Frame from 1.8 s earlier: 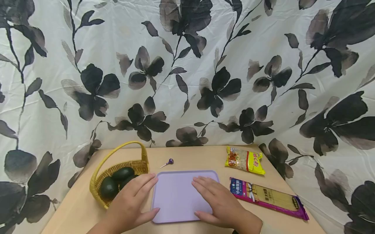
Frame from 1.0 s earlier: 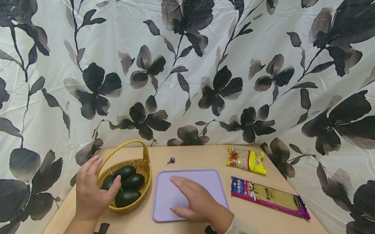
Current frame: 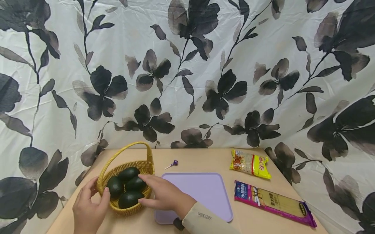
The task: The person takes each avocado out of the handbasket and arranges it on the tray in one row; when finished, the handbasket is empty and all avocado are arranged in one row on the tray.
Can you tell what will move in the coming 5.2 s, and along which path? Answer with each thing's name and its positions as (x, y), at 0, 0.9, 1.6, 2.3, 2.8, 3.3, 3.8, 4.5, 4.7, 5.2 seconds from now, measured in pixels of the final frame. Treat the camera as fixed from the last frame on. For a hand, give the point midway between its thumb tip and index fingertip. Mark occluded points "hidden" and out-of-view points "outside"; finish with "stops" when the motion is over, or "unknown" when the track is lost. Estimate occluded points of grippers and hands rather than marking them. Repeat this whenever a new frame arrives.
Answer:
dark green avocado: (130, 199) (127, 199) (127, 198) (137, 182) (154, 183) (165, 187) (165, 188) (162, 190) (161, 190) (160, 182)
left hand: (99, 184) (99, 192) stops
right hand: (136, 189) (123, 201) (123, 202) (133, 185) (149, 187) (161, 190) (163, 193) (163, 193) (164, 192) (162, 183)

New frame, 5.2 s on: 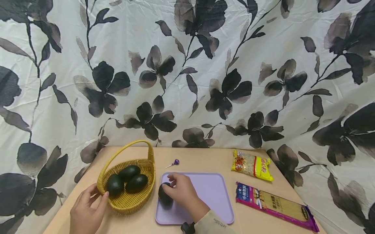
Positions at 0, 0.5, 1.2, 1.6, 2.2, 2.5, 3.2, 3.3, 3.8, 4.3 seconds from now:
dark green avocado: (137, 183) (137, 183) (135, 184) (133, 183) (131, 186) (131, 186) (132, 182) (134, 181) (146, 180) (164, 179)
right hand: (163, 183) (150, 179) (133, 179) (130, 183) (128, 189) (128, 190) (129, 185) (131, 184) (144, 183) (164, 182)

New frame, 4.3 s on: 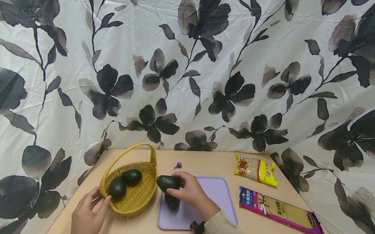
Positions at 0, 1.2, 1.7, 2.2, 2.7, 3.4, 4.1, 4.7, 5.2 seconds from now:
dark green avocado: (169, 184) (189, 194) (188, 195) (187, 196) (183, 188) stops
right hand: (167, 185) (187, 195) (186, 196) (187, 191) (178, 185) (154, 176) (136, 173) (130, 172) (127, 174)

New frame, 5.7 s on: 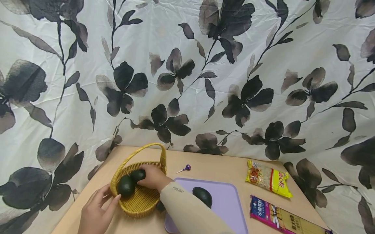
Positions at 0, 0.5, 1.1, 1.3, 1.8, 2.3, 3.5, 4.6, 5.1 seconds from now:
dark green avocado: (138, 175) (141, 174) (150, 173) (156, 172) (172, 177) (187, 181) (216, 191) (215, 202) (213, 204)
right hand: (136, 177) (138, 177) (147, 173) (153, 172) (170, 177) (184, 180) (214, 191) (213, 202) (213, 198)

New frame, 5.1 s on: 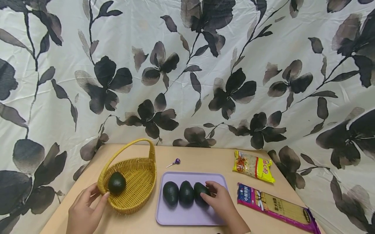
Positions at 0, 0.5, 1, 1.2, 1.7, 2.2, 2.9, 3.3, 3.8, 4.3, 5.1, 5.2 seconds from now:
dark green avocado: (117, 183) (117, 183) (117, 183) (117, 183) (117, 183) (117, 183) (116, 184) (116, 184) (114, 185) (114, 184) (124, 175) (128, 174)
right hand: (202, 190) (194, 182) (172, 175) (163, 172) (143, 171) (121, 176) (114, 176) (111, 180) (109, 188) (109, 187) (119, 175) (123, 174)

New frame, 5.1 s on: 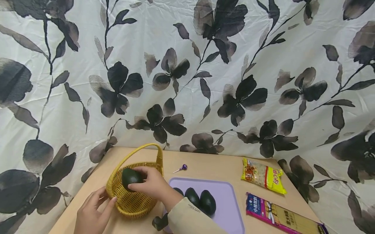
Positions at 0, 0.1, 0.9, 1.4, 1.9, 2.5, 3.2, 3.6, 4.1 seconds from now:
dark green avocado: (132, 179) (136, 179) (165, 175) (184, 175) (198, 176) (212, 181) (223, 190) (225, 197) (224, 203)
right hand: (127, 179) (131, 178) (162, 173) (182, 174) (197, 175) (212, 180) (222, 188) (224, 196) (222, 201)

